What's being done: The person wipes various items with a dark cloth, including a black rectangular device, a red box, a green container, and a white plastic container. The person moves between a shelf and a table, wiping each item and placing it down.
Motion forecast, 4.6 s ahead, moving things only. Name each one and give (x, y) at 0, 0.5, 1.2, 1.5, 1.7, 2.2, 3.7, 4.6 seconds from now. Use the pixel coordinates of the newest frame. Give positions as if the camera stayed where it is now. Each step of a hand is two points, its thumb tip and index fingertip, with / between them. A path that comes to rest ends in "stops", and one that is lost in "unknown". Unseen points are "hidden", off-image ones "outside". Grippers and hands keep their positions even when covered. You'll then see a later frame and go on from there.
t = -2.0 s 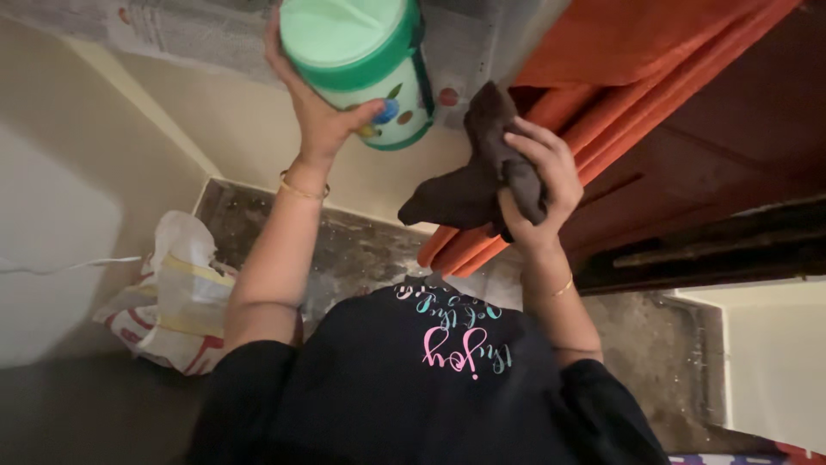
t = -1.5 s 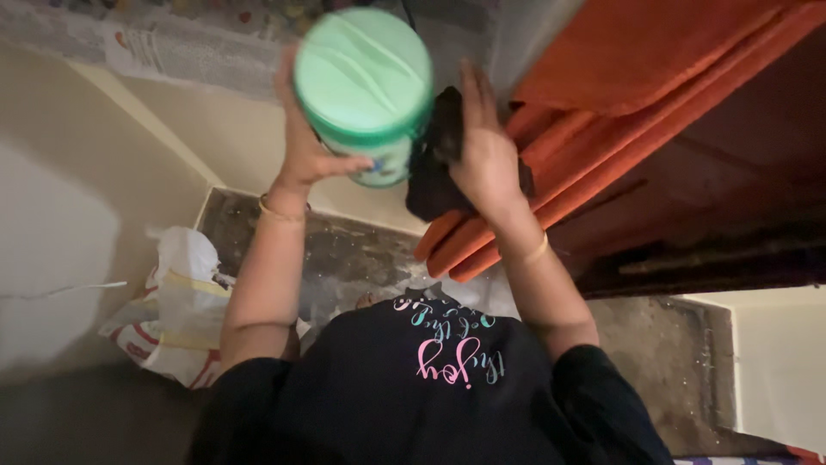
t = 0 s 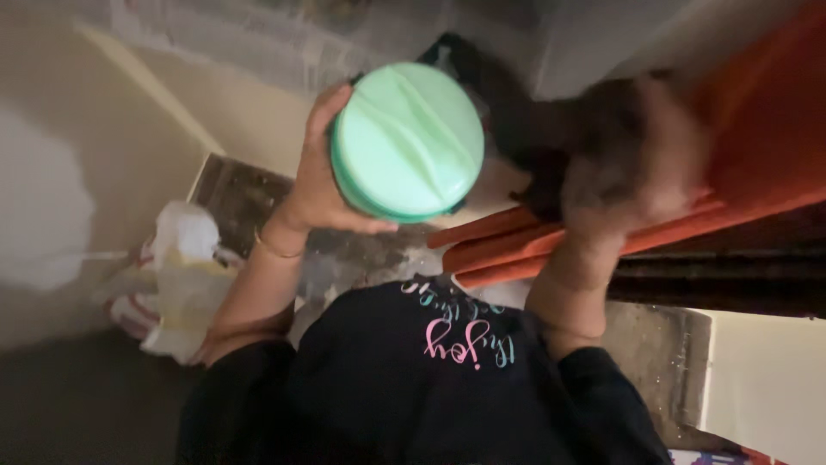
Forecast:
green lidded container with strap: (407, 145) (398, 406) outside outside outside outside outside outside
dark brown cloth: (574, 142) (401, 363) outside outside outside outside outside outside
left hand: (394, 230)/(348, 97) (417, 337)/(354, 332) outside outside outside outside outside outside
right hand: (565, 148)/(602, 92) (388, 373)/(379, 322) outside outside outside outside outside outside

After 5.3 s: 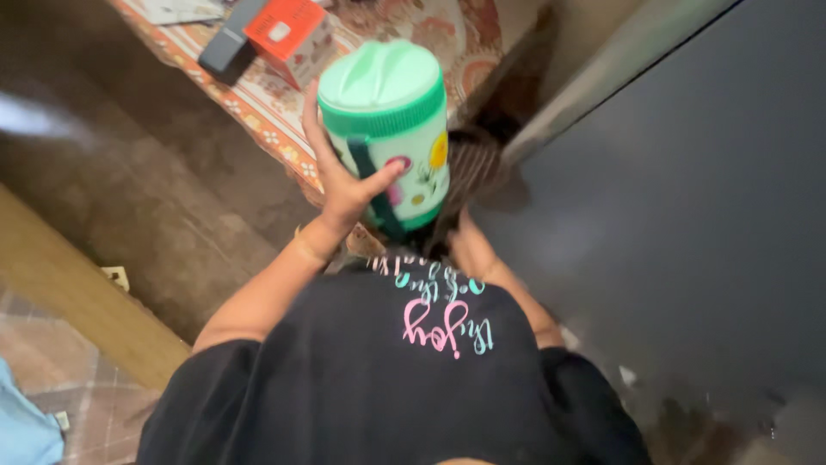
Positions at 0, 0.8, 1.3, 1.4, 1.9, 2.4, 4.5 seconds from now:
green lidded container with strap: (387, 136) (356, 11) (343, 27) (322, 41) stops
dark brown cloth: (465, 174) (416, 185) (450, 230) (473, 270) outside outside outside
left hand: (402, 166)/(315, 91) (384, 59)/outside (376, 71)/(313, 35) (389, 88)/(340, 49) outside outside unknown
right hand: (421, 182)/(400, 171) (436, 154)/(443, 149) (508, 249)/(507, 235) (524, 291)/(522, 273) outside outside outside

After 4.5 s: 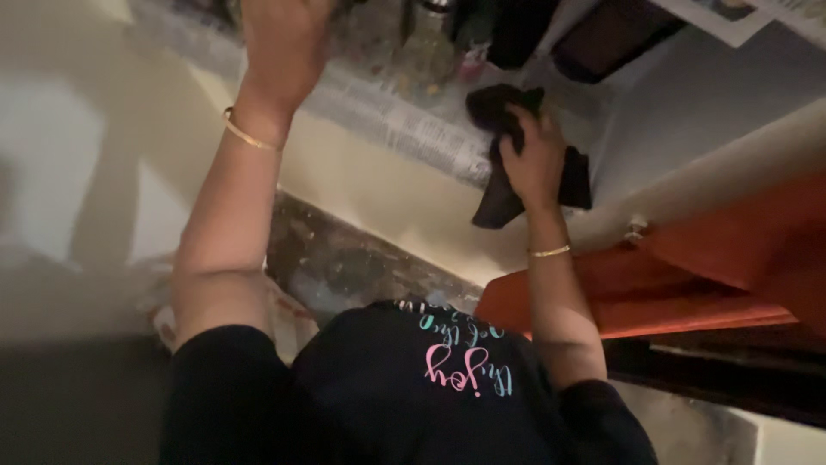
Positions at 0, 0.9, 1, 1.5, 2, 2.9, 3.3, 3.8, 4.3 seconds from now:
dark brown cloth: (514, 152) (470, 197) (367, 262) outside outside outside outside outside outside
right hand: (501, 140)/(513, 108) (447, 170)/(450, 151) (364, 243)/(355, 229) outside outside outside unknown

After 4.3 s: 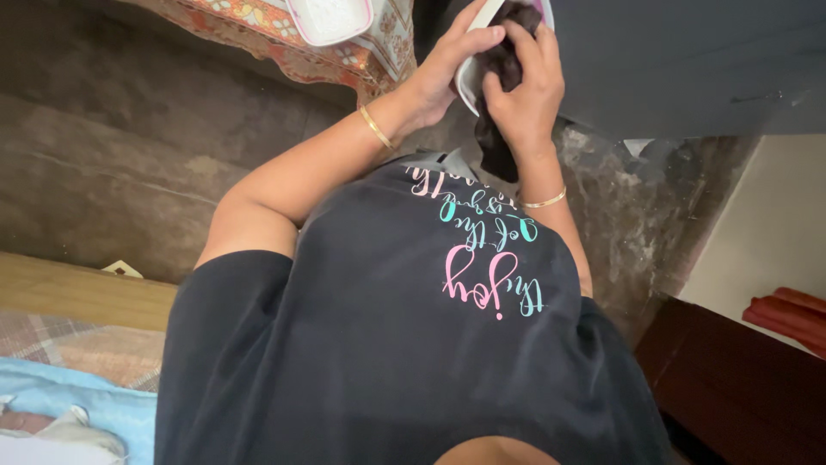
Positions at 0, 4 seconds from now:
dark brown cloth: (501, 97) (421, 111)
white square bowl with pink rim: (503, 45) (412, 24)
left hand: (489, 36)/outside outside
right hand: (495, 71)/(512, 29) (411, 77)/(440, 22)

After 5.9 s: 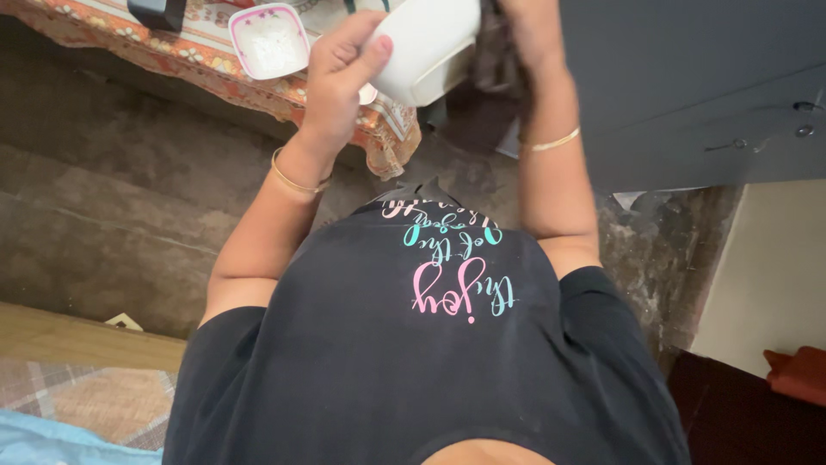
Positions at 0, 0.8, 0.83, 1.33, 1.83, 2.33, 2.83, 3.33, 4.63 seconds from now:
dark brown cloth: hidden (386, 131) (384, 125) (366, 93) (426, 124) (448, 87) (500, 77) (447, 69) (469, 49)
white square bowl with pink rim: (423, 46) (349, 73) (353, 69) hidden hidden hidden hidden outside outside
white square bowl with pink rim: (366, 90) (366, 90) (366, 90) (366, 90) (366, 90) (399, 80) (424, 47) (416, 18) (384, 43)
left hand: (385, 39)/(403, 27) (305, 12)/(338, 17) (292, 11)/(329, 18) unknown

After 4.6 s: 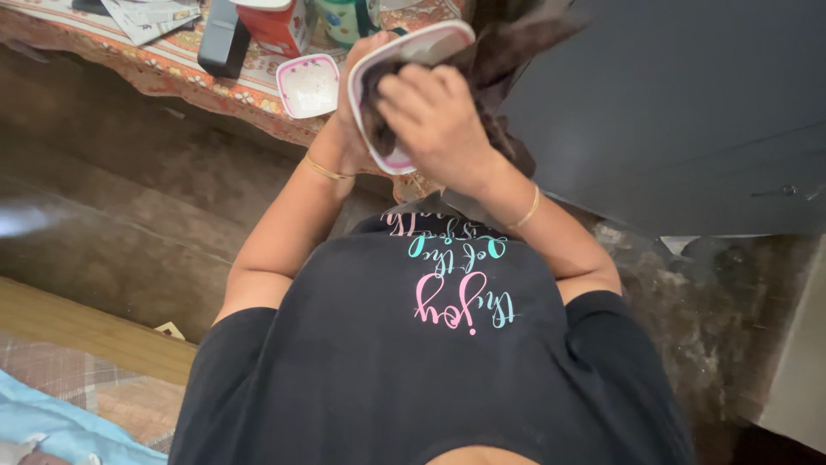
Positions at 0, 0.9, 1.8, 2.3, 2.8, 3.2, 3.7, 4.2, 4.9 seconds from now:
dark brown cloth: (458, 97) (407, 96) outside (409, 120) (423, 98) (426, 88) (418, 83) (378, 62) (365, 53)
white square bowl with pink rim: (403, 88) (362, 49) outside hidden hidden hidden hidden outside outside
white square bowl with pink rim: (310, 87) (310, 87) (310, 87) (315, 82) (343, 75) (339, 56) (362, 37) (324, 20) (354, 2)
left hand: (375, 28)/(409, 49) (320, 15)/(368, 14) (267, 92)/(276, 98) (316, 100)/(310, 89) (313, 57)/(324, 68) (336, 26)/(351, 20) (339, 14)/(345, 30) outside outside
right hand: (404, 124)/(391, 96) (349, 109)/(372, 72) (293, 2)/outside (430, 83)/(426, 77) (433, 70)/(432, 57) (378, 62)/(375, 24) (378, 96)/(367, 82) (408, 18)/(411, 7) (361, 89)/(334, 56)

